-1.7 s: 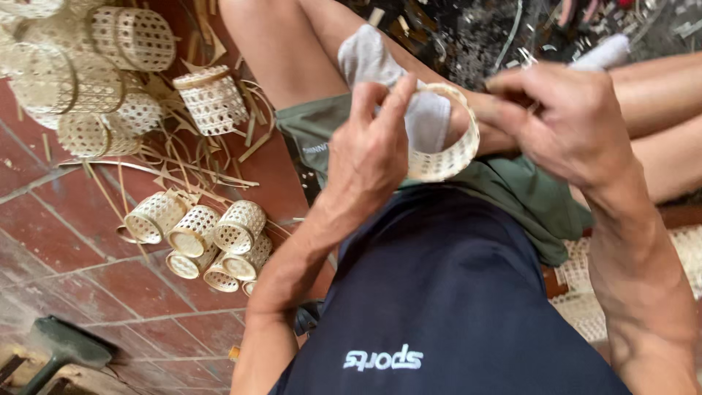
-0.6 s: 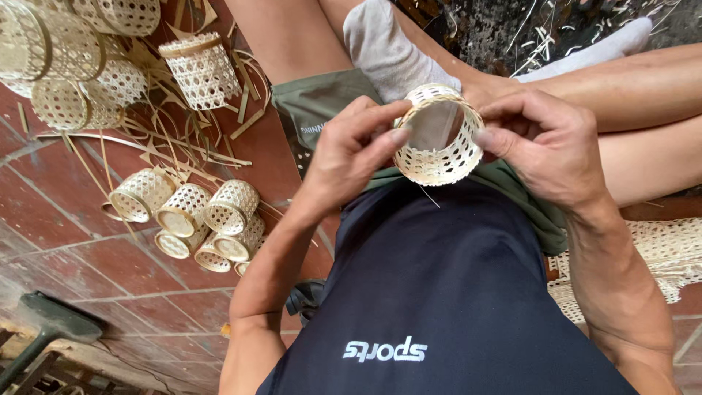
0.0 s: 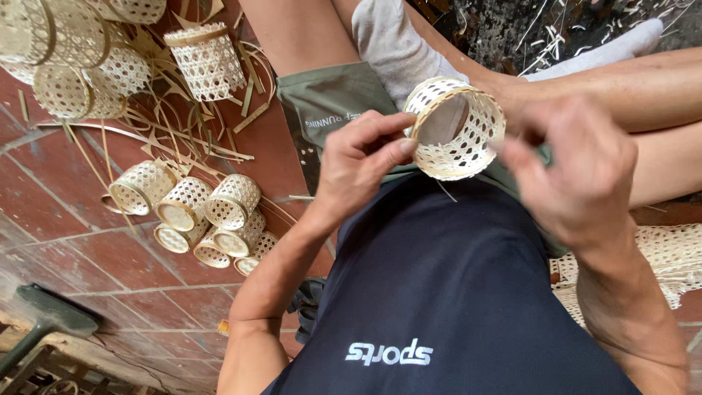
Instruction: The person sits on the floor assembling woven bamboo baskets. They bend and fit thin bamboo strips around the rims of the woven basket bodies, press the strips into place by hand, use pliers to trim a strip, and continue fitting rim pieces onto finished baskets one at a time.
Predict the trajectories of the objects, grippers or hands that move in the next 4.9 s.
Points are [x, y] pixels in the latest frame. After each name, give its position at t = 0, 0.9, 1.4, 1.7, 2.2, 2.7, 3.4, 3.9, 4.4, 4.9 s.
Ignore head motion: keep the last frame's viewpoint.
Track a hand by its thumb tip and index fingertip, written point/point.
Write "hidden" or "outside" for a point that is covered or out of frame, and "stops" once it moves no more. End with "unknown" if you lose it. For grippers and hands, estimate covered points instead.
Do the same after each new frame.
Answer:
woven bamboo basket body: [453, 128] [484, 90] [515, 78] [500, 81] [510, 79] [504, 110] [486, 116] [495, 87] [493, 78] [485, 83]
thin bamboo strip: [455, 90] [498, 32] [543, 19] [522, 18] [544, 16] [513, 59] [493, 81] [506, 31] [500, 30] [486, 28]
left hand: [411, 144]/[413, 116] [457, 86]/[459, 61] [486, 91]/[514, 74] [469, 104]/[482, 75] [490, 93]/[518, 68] [458, 162]/[481, 149] [461, 101]/[461, 81] [457, 63]/[463, 34] [448, 96]/[450, 53] [443, 99]/[447, 48]
right hand: [486, 146]/[506, 122] [498, 134]/[510, 116] [583, 97]/[587, 77] [575, 89]/[572, 67] [584, 95]/[592, 84] [548, 95]/[550, 80] [527, 108]/[528, 90] [555, 70]/[572, 42] [551, 63]/[556, 35] [535, 57]/[547, 42]

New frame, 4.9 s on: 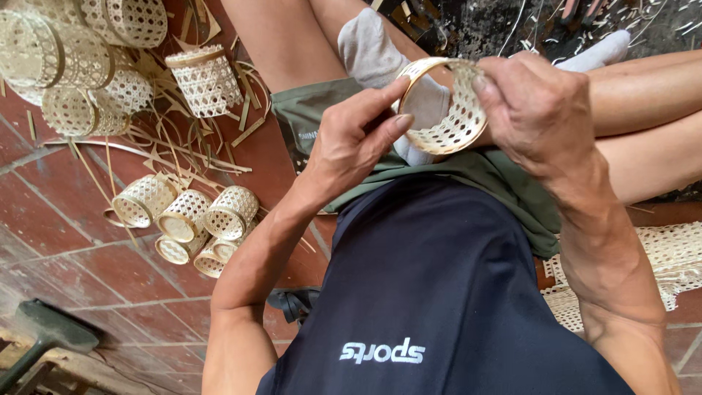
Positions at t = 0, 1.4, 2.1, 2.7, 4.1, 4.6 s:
woven bamboo basket body: [442, 106] [460, 118] [497, 128] [511, 173] outside outside
thin bamboo strip: [439, 61] [469, 93] [543, 151] outside outside outside
left hand: [408, 120]/[409, 78] [430, 131]/[436, 96] [471, 88]/[479, 76] [519, 146]/[515, 102] outside outside
right hand: [481, 85]/[489, 72] [451, 177]/[462, 170] [611, 162]/[623, 150] outside outside outside

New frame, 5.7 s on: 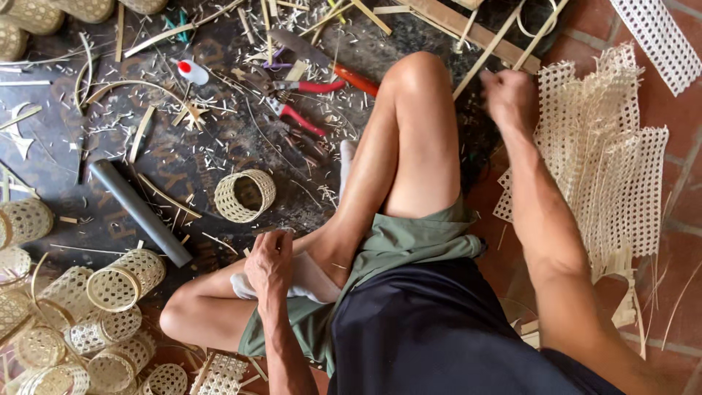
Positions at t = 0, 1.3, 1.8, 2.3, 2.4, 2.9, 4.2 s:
thin bamboo strip: [488, 52] [549, 59] [534, 114] [278, 159] [273, 159] [248, 166] [218, 172]
thin bamboo strip: [542, 34] [568, 35] [550, 106] [273, 162] [267, 159] [239, 171] [206, 188]
left hand: [285, 236]/[280, 236] [302, 248]/[295, 243] [424, 167]/[414, 146] [300, 196]/[281, 189] [298, 201]/[281, 194] [274, 217]/[253, 209] [222, 185]/[235, 174]
right hand: [474, 70]/[476, 86] [554, 34]/[553, 37] [530, 114]/[526, 111] [298, 199]/[286, 192] [288, 201]/[281, 191] [290, 237]/[284, 227] [289, 172]/[285, 162]

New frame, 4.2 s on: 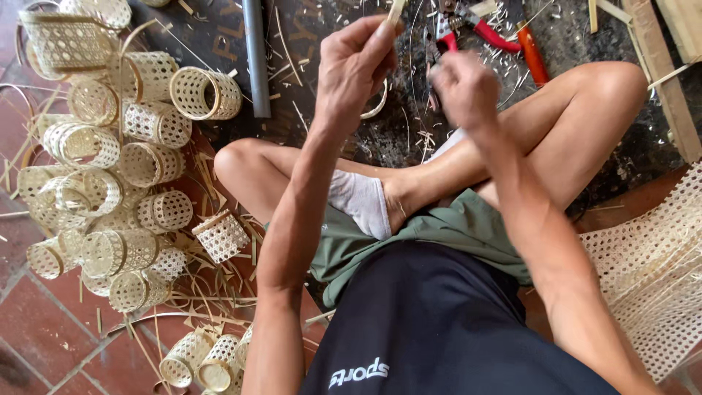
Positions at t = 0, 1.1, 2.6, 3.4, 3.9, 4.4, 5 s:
thin bamboo strip: [395, 13] outside [392, 11] [460, 22] [450, 21] [464, 6] outside
thin bamboo strip: [397, 9] outside outside stops
red-handled cutting pliers: [463, 24] outside [461, 41] stops
gray plastic pipe: [257, 53] [257, 53] [257, 53] [257, 53] [243, 24] [245, 45] [254, 60]
left hand: [390, 28]/[403, 29] outside outside [272, 25]/outside [247, 34]/[223, 26] [235, 25]/[244, 32] [256, 56]/[264, 59]
right hand: [426, 74]/[431, 62] [505, 20]/outside [412, 31]/[401, 37] [453, 56]/[449, 52] [456, 35]/[436, 40] [457, 4]/[458, 14] outside

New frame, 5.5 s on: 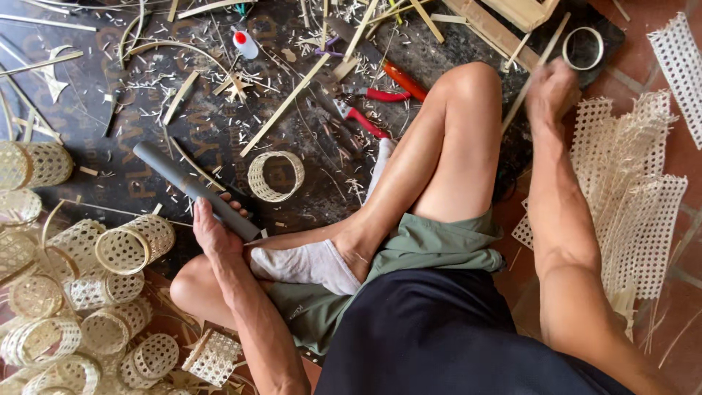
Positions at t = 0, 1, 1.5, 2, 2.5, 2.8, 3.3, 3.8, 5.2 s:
thin bamboo strip: [535, 72] [455, 189] stops
thin bamboo strip: [285, 104] [367, 97] [419, 172] [427, 218] [417, 213] [424, 233] [351, 290] [247, 288] [322, 270]
gray plastic pipe: [197, 191] [204, 199] [306, 170] [303, 183] [288, 179] [303, 182] [313, 227] [344, 180] [365, 183]
left hand: [197, 195]/[209, 191] [236, 219]/[223, 195] [301, 202]/[339, 198] [298, 211]/[330, 212] [292, 216]/[326, 215] [289, 230]/[324, 225] [288, 317]/[342, 294] [299, 280]/[306, 254] [319, 287]/[318, 255]
right hand: [547, 55]/[553, 49] [338, 104]/[334, 110] [372, 188]/[363, 183] [418, 247]/[410, 231] [405, 237]/[401, 222] [491, 242]/[474, 232] [334, 168]/[325, 184] [307, 219]/[305, 230] [294, 210]/[299, 221]

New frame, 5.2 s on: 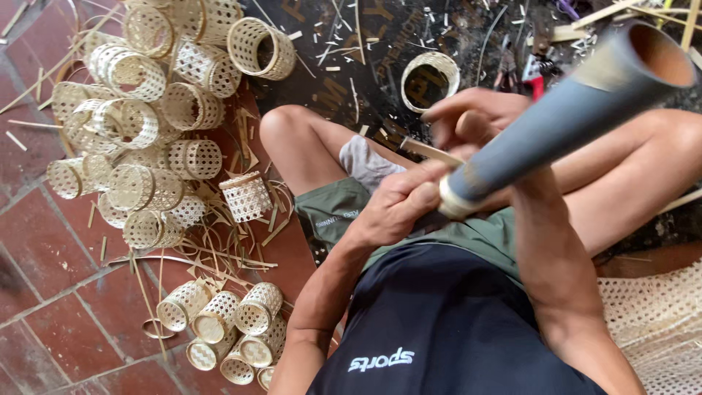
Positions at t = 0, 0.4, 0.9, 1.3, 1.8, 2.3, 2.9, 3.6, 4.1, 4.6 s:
thin bamboo strip: [448, 181] [451, 139] [467, 211] [474, 182] [483, 150] [495, 137] [465, 136] [434, 19] stops
gray plastic pipe: [537, 137] [498, 88] [544, 155] [545, 132] [478, 129] [335, 29] [338, 53] stops
left hand: [449, 191]/[465, 163] [438, 153]/[440, 112] [449, 199]/[473, 220] [454, 178]/[474, 184] [404, 173]/[417, 164] [344, 31]/[323, 24] [381, 116]/[393, 108] [429, 86]/[438, 65] stops
right hand: [492, 102]/[465, 122] [460, 156]/[464, 160] [481, 221]/[491, 157] [493, 176]/[486, 129] [488, 129]/[479, 122] [502, 128]/[496, 122] [515, 113]/[505, 100] [468, 76]/[452, 64] [467, 81]/[454, 68] [462, 76]/[450, 65]

